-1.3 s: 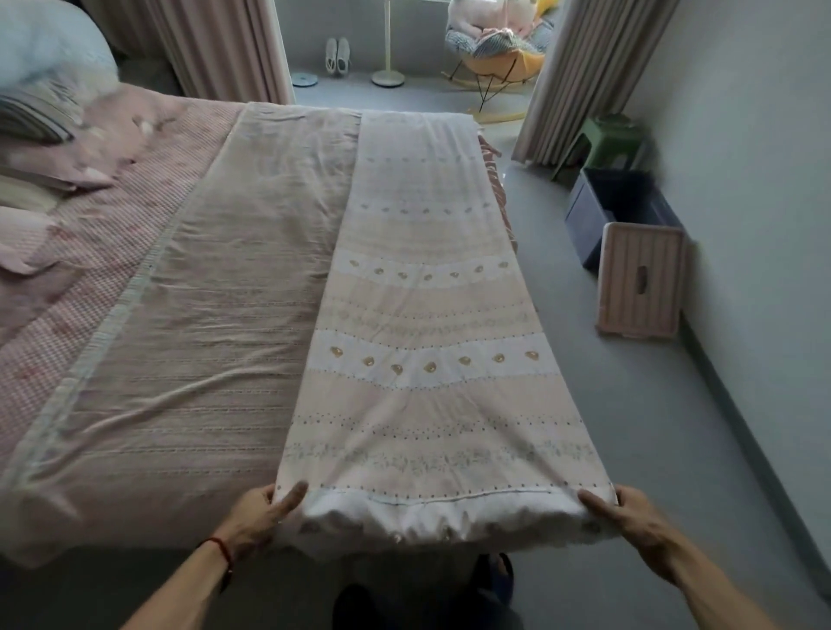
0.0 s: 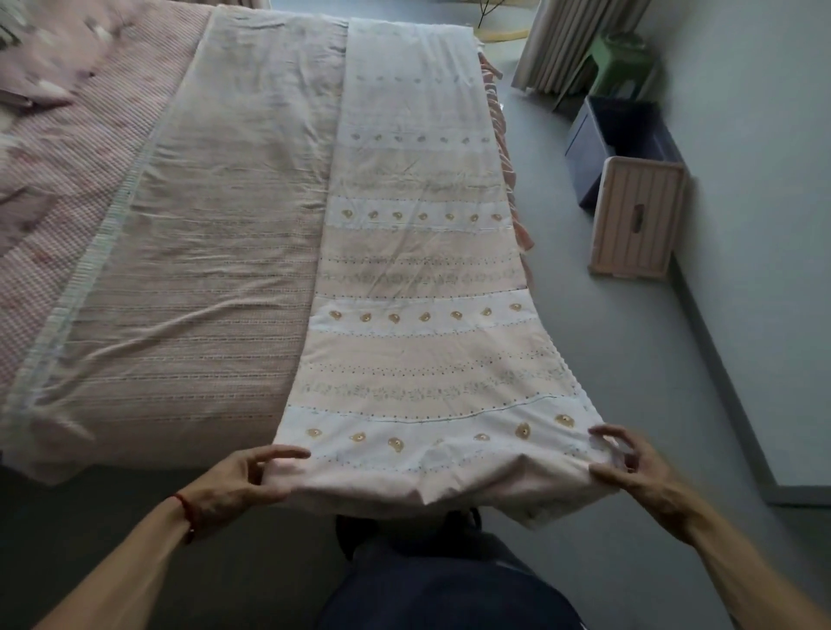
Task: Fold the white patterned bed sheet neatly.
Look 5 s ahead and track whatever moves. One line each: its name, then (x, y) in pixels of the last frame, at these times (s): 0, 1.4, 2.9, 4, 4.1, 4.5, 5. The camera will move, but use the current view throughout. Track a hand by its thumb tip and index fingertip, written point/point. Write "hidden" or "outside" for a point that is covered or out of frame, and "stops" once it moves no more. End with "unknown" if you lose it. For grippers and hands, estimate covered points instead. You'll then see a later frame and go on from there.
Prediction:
white patterned bed sheet: (422, 299) (424, 252) (423, 262) (423, 276) (424, 263) (425, 263) (428, 239)
left hand: (293, 496)/(310, 461) (309, 253)/(307, 244) (333, 296)/(332, 306) (320, 264)/(311, 276) (321, 263)/(318, 265) (317, 261)/(318, 264) (297, 236)/(302, 239)
right hand: (583, 465)/(587, 436) (512, 249)/(522, 244) (489, 272)/(491, 273) unknown

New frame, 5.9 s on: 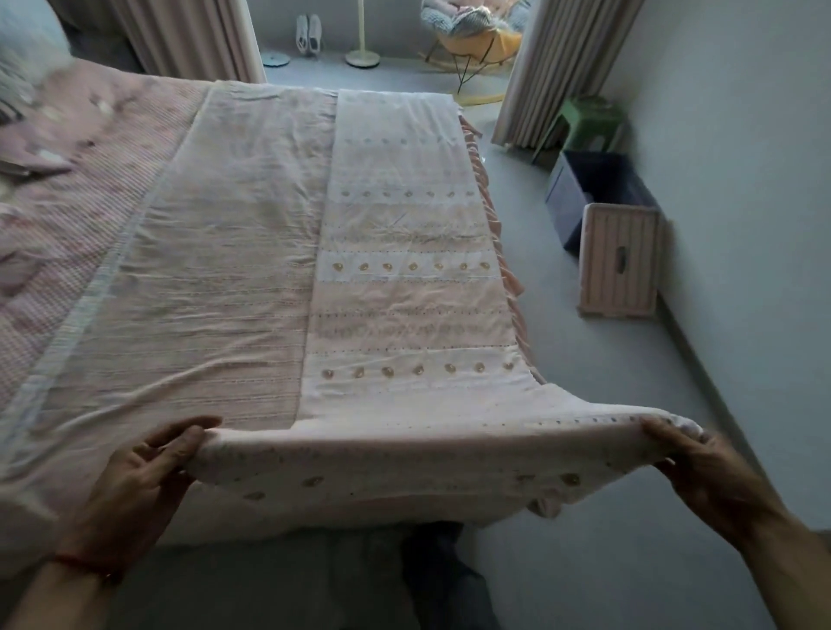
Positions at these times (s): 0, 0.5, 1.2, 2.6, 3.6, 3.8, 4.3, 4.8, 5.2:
white patterned bed sheet: (413, 331) (420, 382) (414, 332) (416, 348) (419, 345) (419, 345) (417, 339) (418, 281) (414, 248)
left hand: (201, 432)/(217, 421) (198, 560)/(221, 556) (305, 332)/(307, 330) (309, 425)/(312, 437) (352, 392)/(339, 365) (350, 429)/(344, 401) (321, 457)/(356, 416) (299, 382)/(309, 376) (299, 263)/(306, 260)
right hand: (647, 429)/(628, 418) (660, 522)/(642, 506) (513, 329)/(524, 342) (519, 417)/(521, 420) (473, 368)/(472, 344) (488, 409)/(485, 383) (498, 445)/(471, 404) (518, 360)/(522, 358) (497, 245)/(502, 244)

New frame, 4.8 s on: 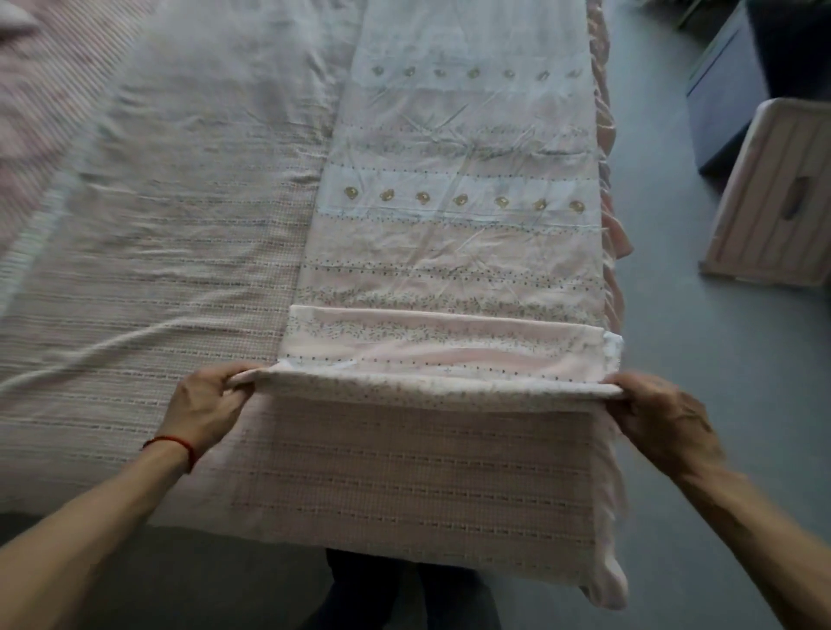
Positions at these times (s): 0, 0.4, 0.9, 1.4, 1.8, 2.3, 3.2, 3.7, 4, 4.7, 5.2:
white patterned bed sheet: (461, 227) (464, 168) (469, 191) (469, 187) (462, 177) (462, 177) (462, 177) (462, 177) (462, 177) (480, 164) (511, 95)
left hand: (253, 384)/(268, 377) (264, 191)/(274, 187) (319, 218)/(312, 235) (306, 232)/(309, 253) (367, 205)/(358, 177) (381, 215)/(374, 186) unknown
right hand: (607, 396)/(613, 392) (611, 177)/(619, 175) (575, 233)/(585, 226) (585, 258)/(587, 276) (535, 226)/(544, 188) (533, 233)/(549, 202) (506, 217)/(484, 190) (498, 220)/(473, 199) (499, 222)/(472, 201) (514, 199)/(481, 175) (506, 126)/(475, 133)

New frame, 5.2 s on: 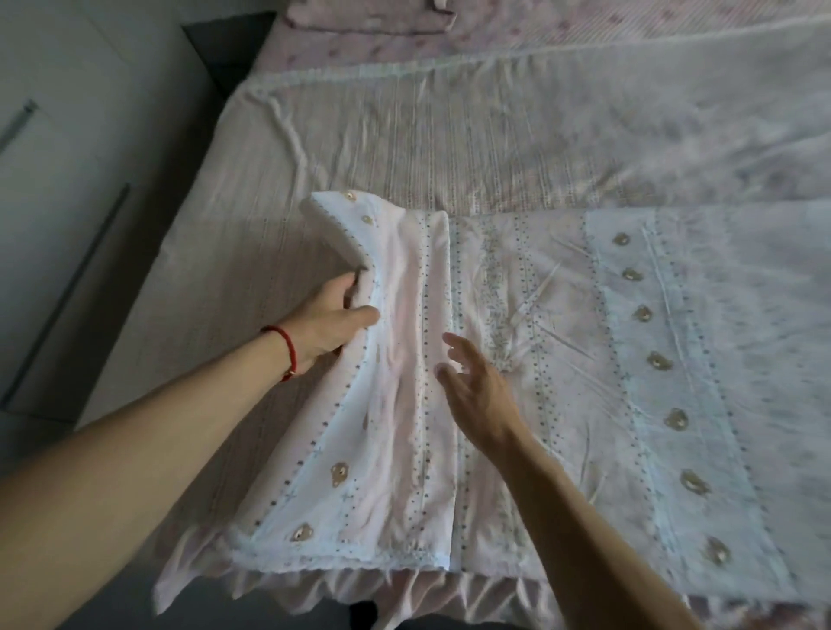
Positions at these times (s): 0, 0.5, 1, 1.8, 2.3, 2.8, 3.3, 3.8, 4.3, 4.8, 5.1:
white patterned bed sheet: (552, 390) (672, 369) (689, 395) (611, 362) (696, 384) (703, 391) (620, 353) (641, 341) outside outside outside
left hand: (381, 315)/(385, 288) (593, 384)/(576, 353) (512, 418)/(456, 379) (479, 314)/(455, 323) (525, 427)/(484, 436) (521, 490)/(482, 496) (491, 293)/(468, 309) (499, 303)/(476, 316) (713, 242)/(697, 253) outside outside
right hand: (437, 361)/(442, 331) (664, 360)/(623, 383) (639, 426)/(651, 438) (617, 236)/(625, 255) (652, 475)/(660, 481) (611, 427)/(634, 371) (605, 398)/(618, 350) (603, 396)/(614, 347) (823, 361)/(746, 338) outside outside

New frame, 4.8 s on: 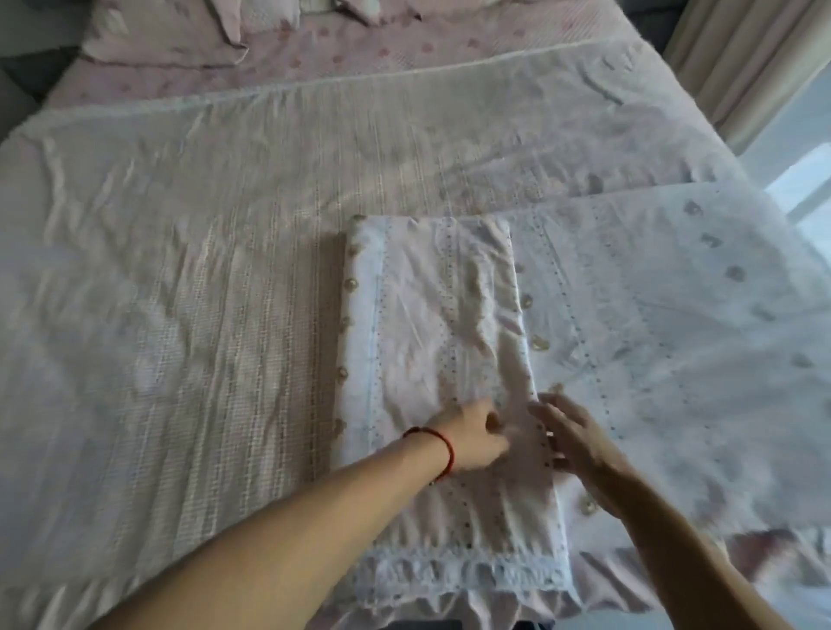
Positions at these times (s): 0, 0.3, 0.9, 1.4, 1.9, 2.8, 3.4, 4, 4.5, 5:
white patterned bed sheet: (552, 370) (569, 383) (514, 365) (506, 326) (480, 316) (470, 341) (542, 354) (667, 337) (767, 342) (730, 345)
left hand: (508, 431)/(502, 425) (467, 462)/(486, 428) (379, 311)/(375, 282) (402, 243)/(397, 230) (385, 229)/(373, 239) (388, 252)/(385, 225) (391, 448)/(336, 423) (535, 319)/(486, 289) (739, 334)/(717, 298) (570, 280)/(551, 248)
right hand: (533, 401)/(524, 409) (524, 476)/(524, 475) (483, 275)/(496, 295) (481, 248)/(489, 278) (478, 229)/(493, 244) (437, 249)/(448, 218) (495, 483)/(492, 424) (605, 349)/(553, 359) outside/(783, 379) (760, 402)/(790, 405)

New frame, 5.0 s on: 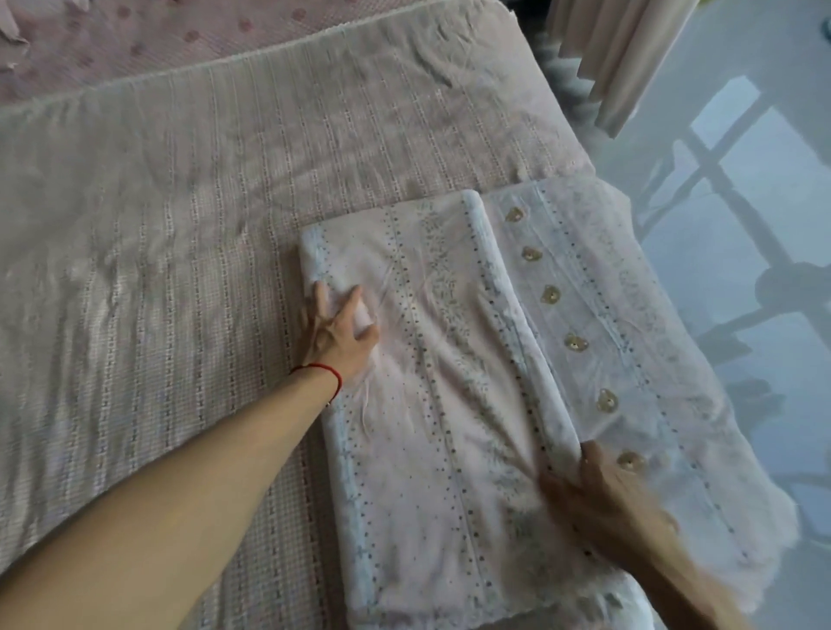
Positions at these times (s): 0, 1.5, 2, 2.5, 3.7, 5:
white patterned bed sheet: (526, 396) (505, 401) (520, 350) hidden hidden outside
left hand: (372, 326)/(355, 287) (297, 324)/(374, 309) unknown
right hand: (542, 471)/(577, 468) (326, 567)/(343, 491) outside unknown

